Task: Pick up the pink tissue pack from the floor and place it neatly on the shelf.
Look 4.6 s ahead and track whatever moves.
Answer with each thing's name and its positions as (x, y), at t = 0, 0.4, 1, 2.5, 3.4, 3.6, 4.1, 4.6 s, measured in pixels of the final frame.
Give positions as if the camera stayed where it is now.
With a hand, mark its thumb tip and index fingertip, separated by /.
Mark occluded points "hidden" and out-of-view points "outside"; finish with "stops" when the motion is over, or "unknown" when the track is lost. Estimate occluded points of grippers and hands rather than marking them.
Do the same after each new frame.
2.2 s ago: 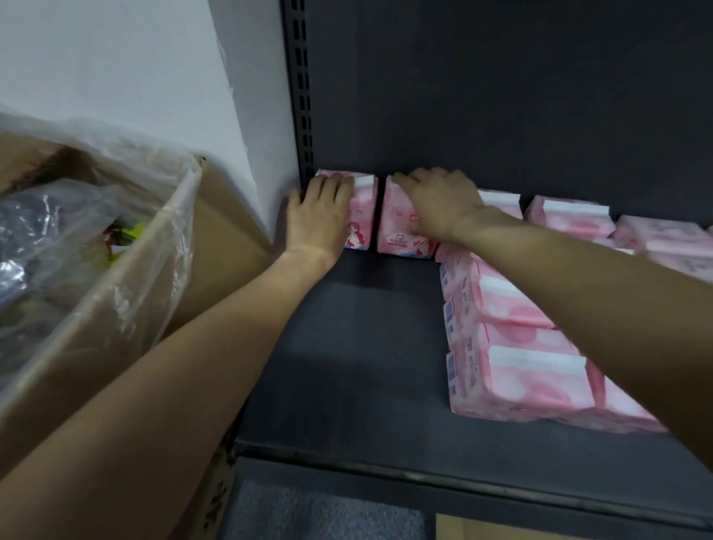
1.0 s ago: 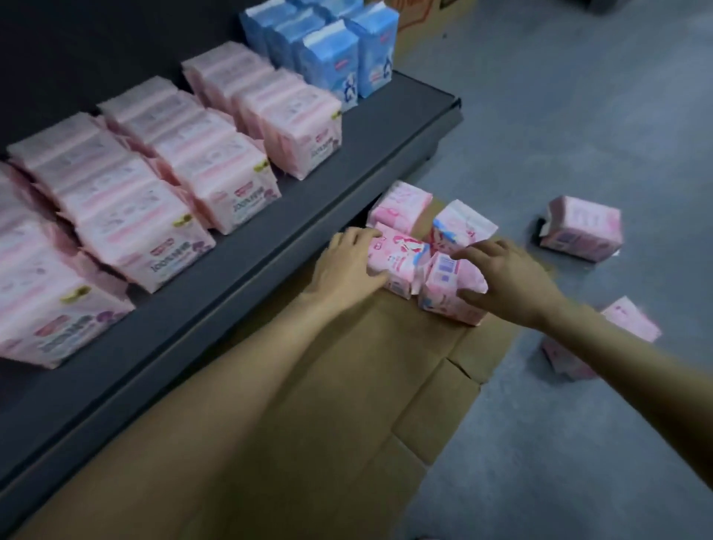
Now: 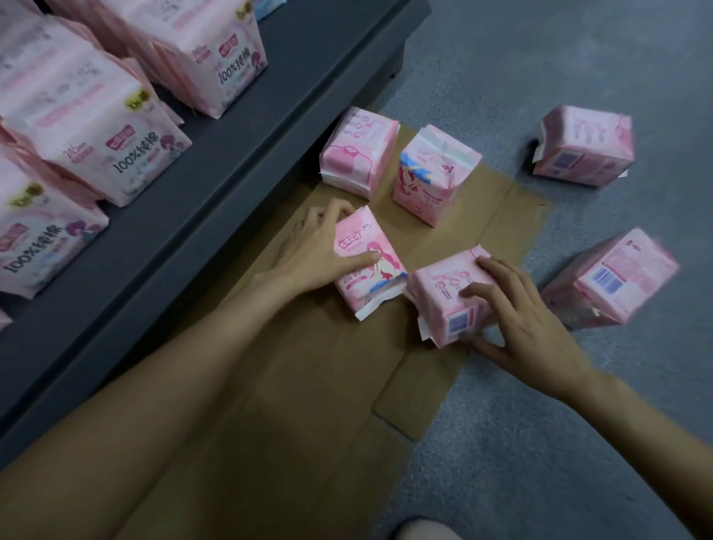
pink tissue pack: (368, 262) (375, 267) outside outside outside outside outside outside
pink tissue pack: (453, 295) (460, 305) (246, 392) outside outside outside outside outside
left hand: (379, 256)/(353, 213) (391, 272)/(364, 218) (21, 506)/outside outside outside outside outside (303, 235)/(303, 197)
right hand: (461, 334)/(466, 292) (496, 336)/(462, 279) (197, 434)/(208, 373) outside outside outside outside (412, 232)/(395, 202)

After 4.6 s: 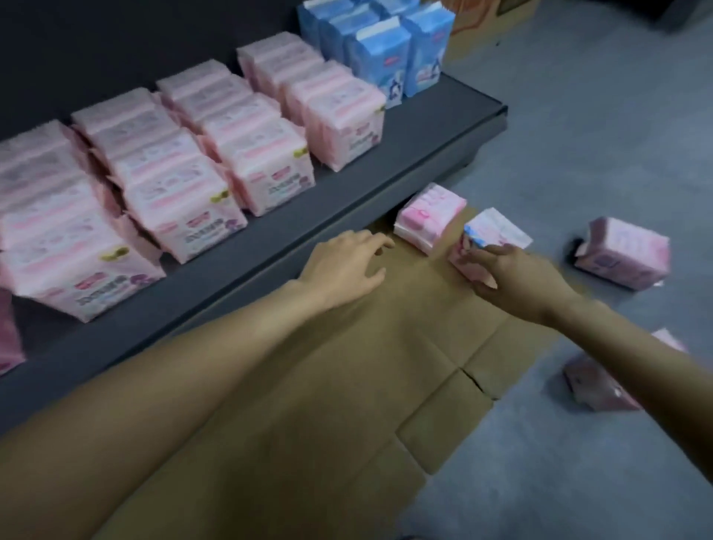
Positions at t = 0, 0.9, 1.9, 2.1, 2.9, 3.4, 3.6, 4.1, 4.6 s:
pink tissue pack: (430, 217) (422, 263) (262, 309) (76, 376) outside outside outside outside outside
pink tissue pack: (490, 242) (507, 270) (373, 347) (208, 377) outside outside outside outside outside
left hand: (389, 263)/(394, 237) (428, 236)/(425, 232) (261, 349)/(236, 228) (31, 444)/outside outside outside outside outside (340, 331)/(353, 307)
right hand: (469, 282)/(460, 257) (503, 286)/(540, 275) (380, 357)/(377, 285) (218, 405)/(209, 334) outside outside outside outside (476, 359)/(469, 336)

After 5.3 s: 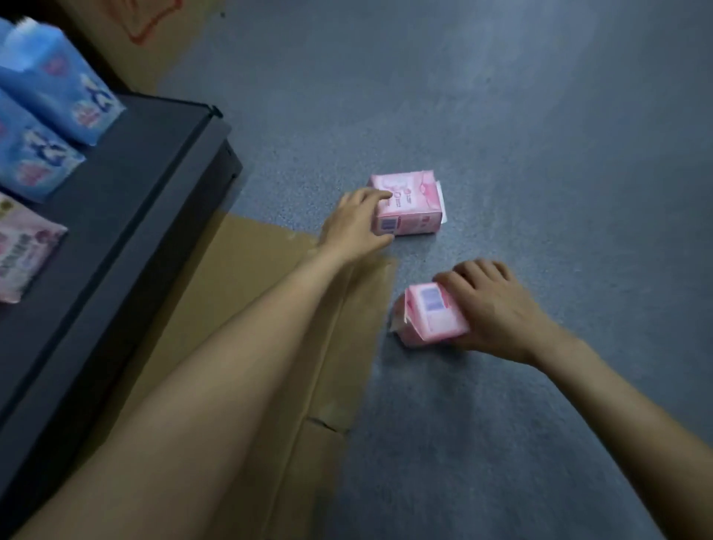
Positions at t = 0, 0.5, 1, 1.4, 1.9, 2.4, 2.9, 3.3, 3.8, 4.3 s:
pink tissue pack: (407, 203) (394, 198) (197, 423) (200, 443) outside hidden hidden hidden hidden hidden
pink tissue pack: (431, 314) (444, 258) (253, 424) (251, 459) hidden hidden hidden hidden hidden hidden
left hand: (389, 237)/(386, 197) (396, 228)/(372, 170) (225, 386)/(222, 375) (274, 420)/(217, 350) outside unknown
right hand: (447, 339)/(439, 282) (427, 278)/(475, 255) (290, 392)/(336, 330) (289, 394)/(328, 344) outside unknown

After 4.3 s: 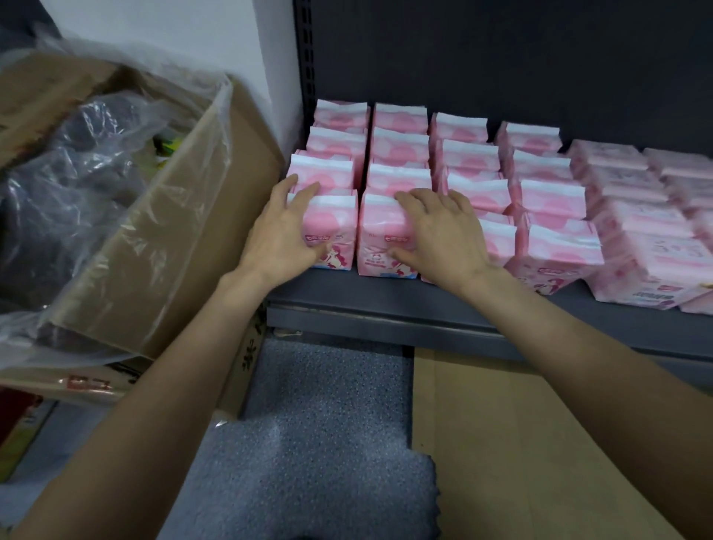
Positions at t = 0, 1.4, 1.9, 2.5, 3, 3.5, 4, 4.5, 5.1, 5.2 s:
pink tissue pack: (325, 230) (316, 228) (299, 221) stops
pink tissue pack: (557, 254) (557, 254) (557, 254) (515, 249) stops
pink tissue pack: (549, 199) (549, 199) (549, 199) (514, 193) stops
pink tissue pack: (540, 167) (540, 167) (540, 167) (540, 167) (531, 162) (518, 165) (503, 167) (517, 164) stops
pink tissue pack: (530, 138) (530, 138) (530, 138) (530, 138) (531, 136) (518, 135) (503, 134) stops
left hand: (331, 241)/(315, 179) (325, 258)/(335, 185) (453, 208)/(421, 168) (447, 260)/(432, 175) (459, 268)/(482, 181) (499, 261)/(488, 183) (500, 259)/(486, 184) (474, 270)/(480, 175) (429, 263)/(443, 179) (431, 265)/(444, 177)
right hand: (390, 248)/(400, 191) (381, 243)/(392, 182) (561, 196)/(558, 165) (498, 204)/(515, 176) (518, 155)/(523, 135) (524, 141)/(528, 125) (500, 149)/(507, 130) (530, 191)/(539, 135) (502, 266)/(516, 181) (501, 269)/(522, 179)

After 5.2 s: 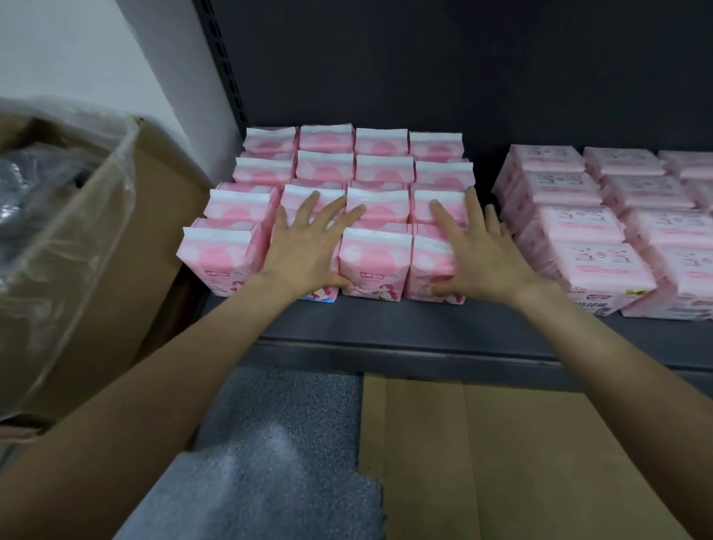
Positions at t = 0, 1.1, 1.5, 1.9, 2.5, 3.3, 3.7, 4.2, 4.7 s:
pink tissue pack: (221, 257) (240, 259) (220, 254) (220, 254) (220, 254) hidden hidden hidden hidden
pale pink cotton pad pack: (602, 276) (602, 276) (602, 276) (602, 276) (586, 276) (623, 268) stops
left hand: (357, 287)/(360, 199) (291, 285)/(266, 204) (431, 210)/(424, 176) (582, 226)/(554, 181) (576, 214)/(538, 183) (592, 170)/(556, 150) (661, 187)/(626, 147) outside outside
right hand: (424, 288)/(436, 195) (380, 295)/(372, 225) (472, 286)/(459, 233) (696, 258)/(695, 222) (706, 246)/(671, 211) (698, 246)/(672, 211) (681, 239)/(665, 210) outside outside

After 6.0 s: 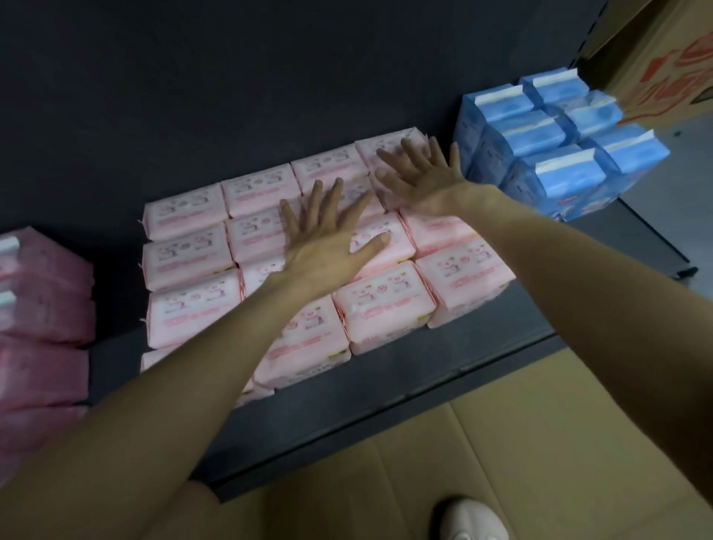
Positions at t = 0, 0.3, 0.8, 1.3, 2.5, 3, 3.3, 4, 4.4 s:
blue tissue pack: (622, 165) (622, 165) (622, 165) (622, 165) (622, 165) (622, 165) (622, 165) (610, 178) (624, 173)
left hand: (387, 233)/(368, 187) (376, 381)/(360, 267) (366, 352)/(362, 263) (379, 352)/(365, 267) (271, 412)/(250, 295) (467, 257)/(461, 200) (590, 233)/(522, 143) (561, 209)/(525, 129) (579, 207)/(541, 112)
right hand: (381, 179)/(382, 148) (427, 338)/(417, 231) (443, 316)/(436, 241) (421, 259)/(434, 213) (393, 341)/(367, 271) (626, 264)/(604, 235) (650, 226)/(687, 129) (583, 125)/(572, 102) (584, 82)/(573, 64)

